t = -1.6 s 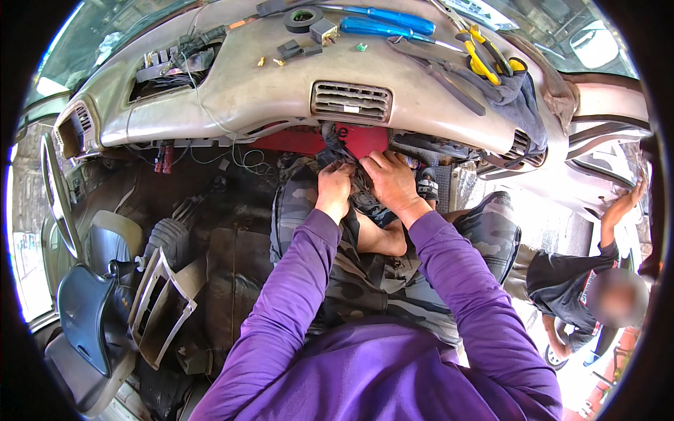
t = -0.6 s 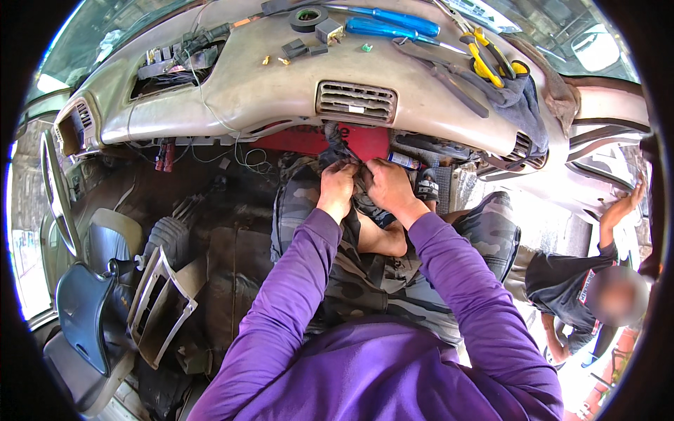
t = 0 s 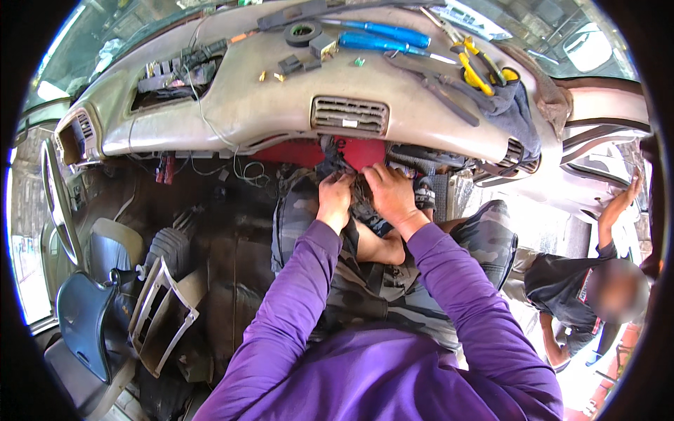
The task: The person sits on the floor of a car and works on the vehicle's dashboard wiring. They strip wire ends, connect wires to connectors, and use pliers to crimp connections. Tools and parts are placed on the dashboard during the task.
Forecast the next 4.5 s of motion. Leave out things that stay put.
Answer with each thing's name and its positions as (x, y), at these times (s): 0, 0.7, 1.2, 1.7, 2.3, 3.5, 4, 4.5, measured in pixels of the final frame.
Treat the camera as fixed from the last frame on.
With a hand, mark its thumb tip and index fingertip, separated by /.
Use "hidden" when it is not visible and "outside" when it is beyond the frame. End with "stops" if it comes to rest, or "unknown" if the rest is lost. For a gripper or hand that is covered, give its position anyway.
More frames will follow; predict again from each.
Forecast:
yellow-handled needle-nose pliers: (473, 63) (473, 63) (473, 63) (473, 63) (473, 63) (465, 47) (507, 72) (411, 200)
right hand: (372, 185)/(366, 171) (365, 182)/(367, 174) (362, 184)/(360, 175) (368, 188)/(362, 173) (359, 182)/(358, 177) (470, 72)/(483, 55) (504, 90)/(511, 90) (414, 220)/(422, 209)

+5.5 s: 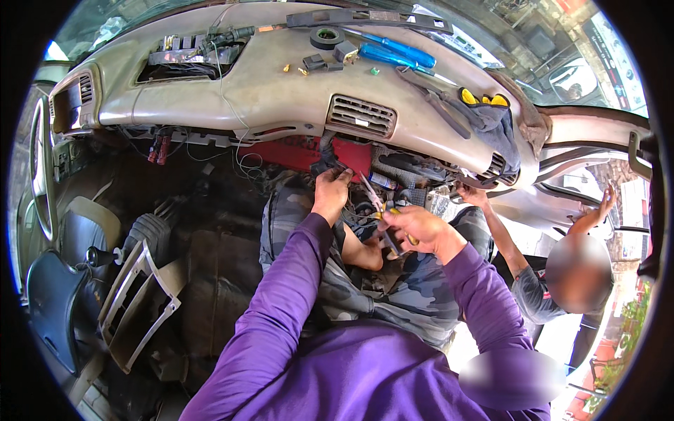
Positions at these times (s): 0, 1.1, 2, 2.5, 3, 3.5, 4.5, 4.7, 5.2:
yellow-handled needle-nose pliers: (386, 215) (386, 211) (395, 184) (387, 205) (395, 196) (394, 190) (402, 197) (400, 197) (491, 115)
left hand: (349, 169)/(353, 174) (350, 170)/(350, 171) (348, 170)/(347, 174) (350, 170)/(349, 175) (345, 168)/(347, 172) (348, 173)/(346, 175) (356, 180)/(344, 176) (353, 177)/(339, 177) (342, 179)/(346, 184)
right hand: (383, 218)/(384, 227) (384, 206)/(384, 221) (405, 197)/(409, 187) (384, 215)/(391, 216) (397, 218)/(406, 209) (398, 208)/(405, 198) (400, 213)/(409, 214) (399, 214)/(411, 214) (483, 132)/(495, 132)

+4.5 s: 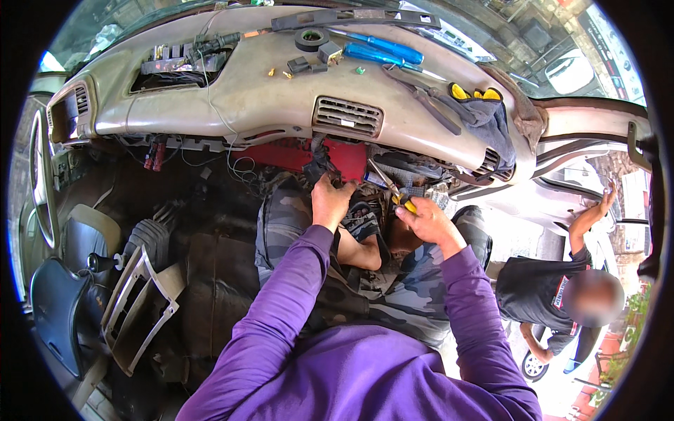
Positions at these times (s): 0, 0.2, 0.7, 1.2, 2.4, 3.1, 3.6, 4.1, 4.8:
yellow-handled needle-nose pliers: (398, 196) (396, 196) (484, 109) hidden (479, 102) stops
black electrical tape roll: (312, 39) (312, 39) (312, 39) (312, 39) (376, 194) (378, 177) (366, 186) stops
black wiring harness with connectors: (325, 171) (323, 170) (324, 173) (325, 171) (326, 173) (324, 184) (335, 178) stops
left hand: (351, 180)/(339, 176) (348, 177)/(334, 177) (338, 179)/(342, 184) (343, 177)/(348, 183) (343, 181)/(346, 185) (353, 212)/(330, 189) (353, 194)/(349, 172) (349, 186)/(343, 177) (348, 190)/(342, 177)
right hand: (396, 212)/(406, 213) (394, 213)/(407, 213) (477, 127)/(490, 126) (433, 68)/(443, 62) (380, 196)/(371, 186) (370, 194)/(361, 178) (366, 203)/(357, 183) (364, 191)/(357, 172) (365, 194)/(359, 178)

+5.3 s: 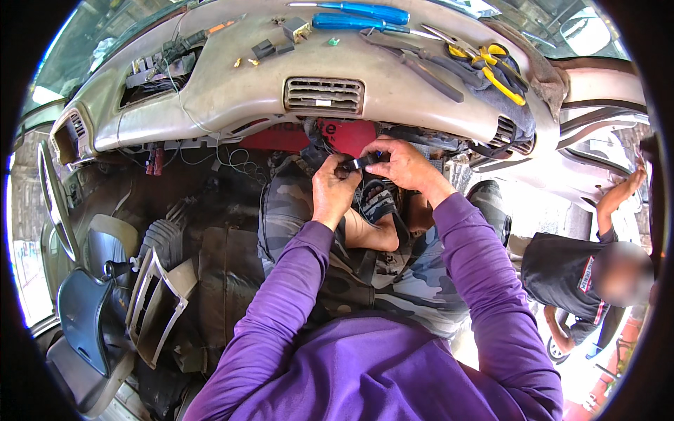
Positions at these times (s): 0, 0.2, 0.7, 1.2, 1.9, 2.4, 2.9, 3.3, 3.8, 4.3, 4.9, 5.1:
black electrical tape roll: (370, 159) (372, 158) (372, 159) (374, 157) (372, 156) (368, 162) (374, 156) (382, 148) (364, 157) (355, 161) (347, 163) (342, 164)
left hand: (355, 172)/(349, 161) (355, 171)/(349, 161) (355, 172)/(349, 158) (355, 172)/(349, 161) (356, 172)/(348, 162) (354, 175)/(349, 165) (360, 175)/(350, 165) (350, 177)/(344, 166) (337, 166)/(338, 166) (326, 168)/(332, 169) stops
right hand: (368, 172)/(362, 157) (368, 171)/(362, 155) (371, 171)/(364, 153) (370, 168)/(363, 149) (372, 160)/(372, 152) (372, 167)/(376, 161) (379, 146)/(374, 153) (370, 156)/(382, 153) (357, 166)/(365, 157) (349, 165)/(353, 158) (342, 168)/(346, 166) (340, 172)/(342, 171)

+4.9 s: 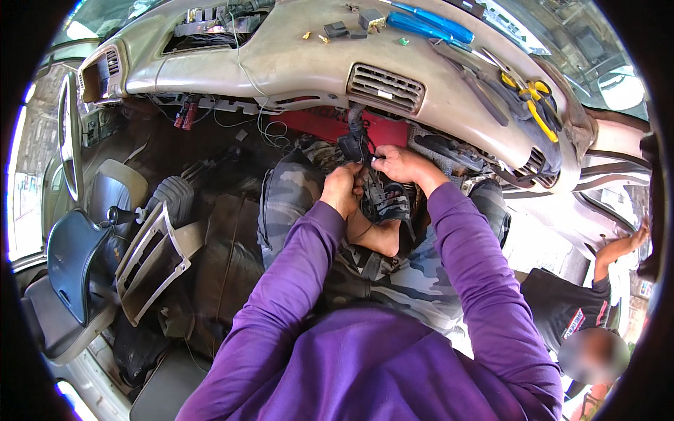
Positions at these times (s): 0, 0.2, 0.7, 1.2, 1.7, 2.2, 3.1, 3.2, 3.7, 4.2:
black electrical tape roll: (377, 159) (372, 159) (370, 159) (347, 149) (359, 156) (349, 148) (368, 154) (351, 147) (362, 153) (348, 149)
right hand: (372, 163)/(375, 162) (369, 166)/(370, 166) (367, 163)/(371, 165) (369, 156)/(362, 151) (361, 165)/(353, 158) (362, 148)/(364, 158) (362, 161)/(367, 159) (362, 155)/(365, 157) (364, 160)/(368, 157) (364, 158)/(363, 154)

